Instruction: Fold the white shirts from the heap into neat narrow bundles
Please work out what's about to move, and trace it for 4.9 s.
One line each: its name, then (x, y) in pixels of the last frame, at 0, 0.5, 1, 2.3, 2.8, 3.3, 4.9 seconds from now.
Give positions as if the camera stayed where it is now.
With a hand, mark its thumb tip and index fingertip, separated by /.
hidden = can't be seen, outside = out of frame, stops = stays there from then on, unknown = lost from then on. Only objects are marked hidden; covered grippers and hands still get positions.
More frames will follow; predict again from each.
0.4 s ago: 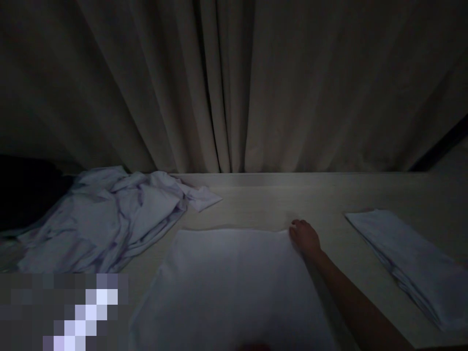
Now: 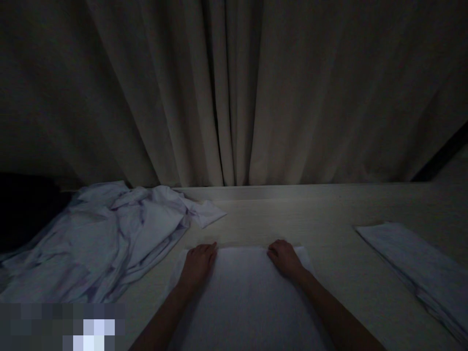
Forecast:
partly folded white shirt: (243, 312) (245, 299) (242, 301) (238, 325) outside (252, 322) (250, 316)
left hand: (214, 253)/(216, 246) (213, 238)/(213, 241) (229, 254)/(229, 246) unknown
right hand: (269, 251)/(268, 252) (269, 238)/(269, 241) (258, 247)/(256, 241) outside outside (333, 248)/(331, 251) outside

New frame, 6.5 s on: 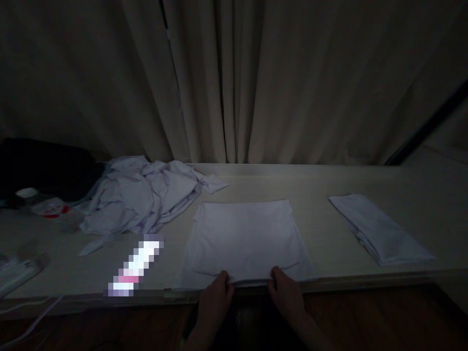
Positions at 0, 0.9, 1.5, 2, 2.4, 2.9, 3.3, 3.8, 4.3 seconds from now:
left hand: (229, 284)/(229, 282) (229, 285)/(230, 279) (226, 283)/(229, 278) (227, 258)/(228, 254) (224, 277)/(228, 272) (230, 282)/(233, 273) (232, 297)/(243, 276) (226, 227)/(220, 215) (233, 222)/(229, 209)
right hand: (274, 280)/(272, 278) (273, 279)/(271, 278) (275, 281)/(270, 278) (273, 257)/(272, 256) (274, 273)/(270, 271) (271, 277)/(268, 271) (266, 289)/(256, 275) (261, 231)/(261, 219) (248, 224)/(252, 211)

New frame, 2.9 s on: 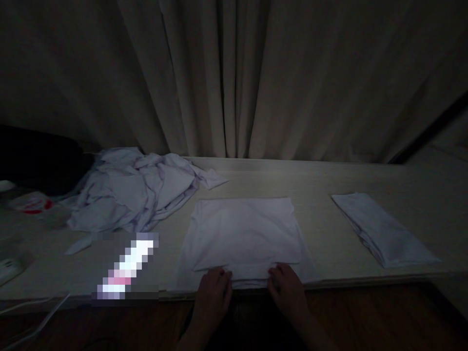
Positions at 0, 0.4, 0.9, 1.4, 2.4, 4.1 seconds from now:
left hand: (228, 284)/(232, 274) (230, 299)/(243, 277) (225, 225)/(219, 212) (232, 220)/(228, 206) (213, 213)/(207, 203) unknown
right hand: (272, 279)/(269, 272) (266, 291)/(256, 276) (262, 230)/(262, 217) (249, 222)/(252, 208) (273, 208)/(277, 199) (291, 235)/(296, 232)

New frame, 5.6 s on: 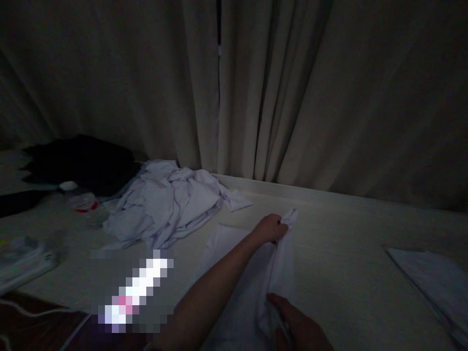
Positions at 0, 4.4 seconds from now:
partly folded white shirt: (252, 291) (266, 304)
left hand: (285, 229)/(286, 233) outside
right hand: (282, 338)/(267, 297) (322, 329)/(324, 346)

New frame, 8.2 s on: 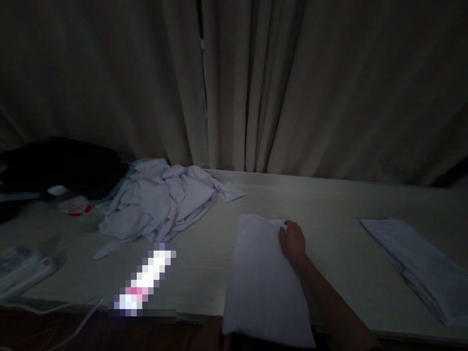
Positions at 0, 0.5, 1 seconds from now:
right hand: (279, 228)/(281, 223) (248, 234)/(253, 221) (247, 231)/(254, 217)

